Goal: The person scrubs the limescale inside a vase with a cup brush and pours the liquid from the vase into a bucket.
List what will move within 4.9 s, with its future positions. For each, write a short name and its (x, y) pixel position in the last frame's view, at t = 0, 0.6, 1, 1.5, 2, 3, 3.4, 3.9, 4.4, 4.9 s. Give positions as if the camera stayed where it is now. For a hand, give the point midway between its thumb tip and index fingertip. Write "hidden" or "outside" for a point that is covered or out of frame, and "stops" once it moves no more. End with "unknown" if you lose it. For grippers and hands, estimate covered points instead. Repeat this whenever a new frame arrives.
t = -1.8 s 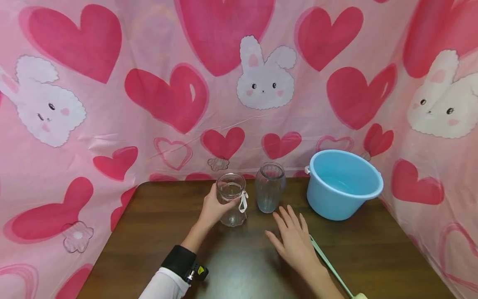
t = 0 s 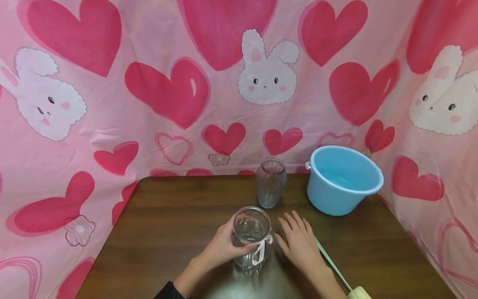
green-handled sponge cup brush: (341, 275) (341, 275) (339, 274) (337, 265) (317, 227) (286, 179) (266, 197) (266, 209) (260, 216) (247, 227)
right hand: (274, 228) (303, 230) (314, 245) (314, 243) (304, 208) (299, 162) (275, 176) (281, 192) (270, 203) (249, 218)

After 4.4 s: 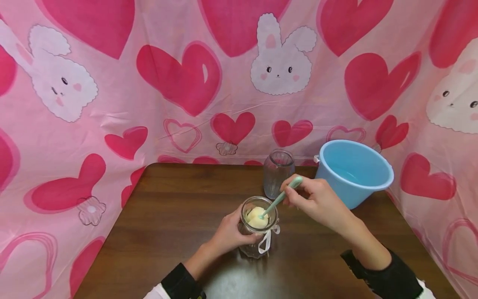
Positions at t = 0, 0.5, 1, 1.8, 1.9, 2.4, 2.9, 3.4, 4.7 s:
green-handled sponge cup brush: (272, 207) (258, 217) (269, 201) (263, 205) (266, 200) (259, 205) (269, 196) (263, 201) (271, 195)
right hand: (281, 194) (258, 208) (270, 189) (263, 192) (268, 185) (258, 193) (266, 180) (260, 188) (269, 183)

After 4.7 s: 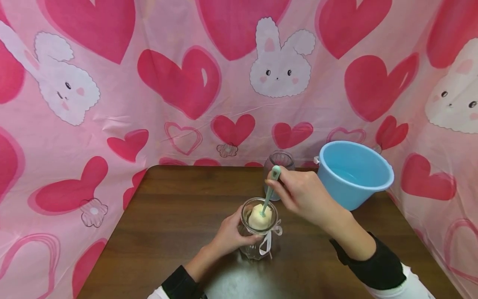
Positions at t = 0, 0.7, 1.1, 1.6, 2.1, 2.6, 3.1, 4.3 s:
green-handled sponge cup brush: (267, 198) (273, 195) (269, 202) (277, 195) (271, 203) (275, 195) (265, 208) (270, 197)
right hand: (266, 186) (272, 182) (267, 191) (277, 178) (275, 186) (280, 176) (264, 193) (270, 183)

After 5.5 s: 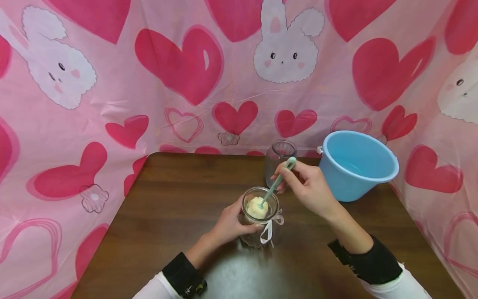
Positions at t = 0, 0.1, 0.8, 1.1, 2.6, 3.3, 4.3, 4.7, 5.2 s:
green-handled sponge cup brush: (273, 189) (270, 192) (274, 189) (269, 191) (260, 200) (258, 201) (260, 196) (264, 187) (258, 200)
right hand: (273, 177) (269, 181) (274, 178) (268, 181) (257, 189) (254, 191) (254, 186) (258, 176) (251, 190)

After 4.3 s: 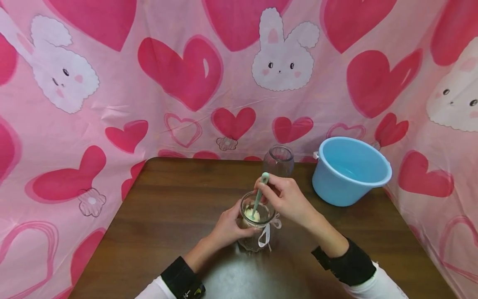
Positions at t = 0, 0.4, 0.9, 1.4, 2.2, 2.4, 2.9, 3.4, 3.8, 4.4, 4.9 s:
green-handled sponge cup brush: (258, 200) (262, 191) (256, 204) (261, 194) (265, 188) (262, 195) (260, 202) (263, 199) (264, 199) (264, 197) (261, 204)
right hand: (252, 190) (256, 180) (249, 194) (257, 182) (261, 176) (257, 184) (255, 192) (257, 188) (257, 188) (257, 187) (252, 198)

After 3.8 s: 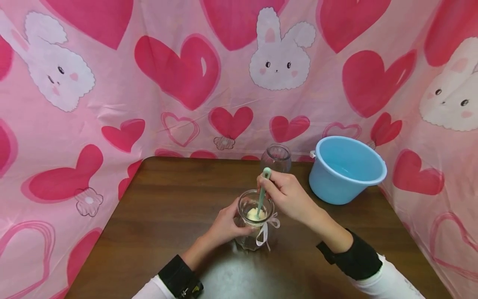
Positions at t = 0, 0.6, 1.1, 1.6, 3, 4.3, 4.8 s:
green-handled sponge cup brush: (261, 198) (261, 195) (259, 203) (257, 199) (263, 197) (264, 196) (270, 189)
right hand: (255, 186) (254, 185) (249, 196) (248, 192) (257, 188) (259, 187) (269, 177)

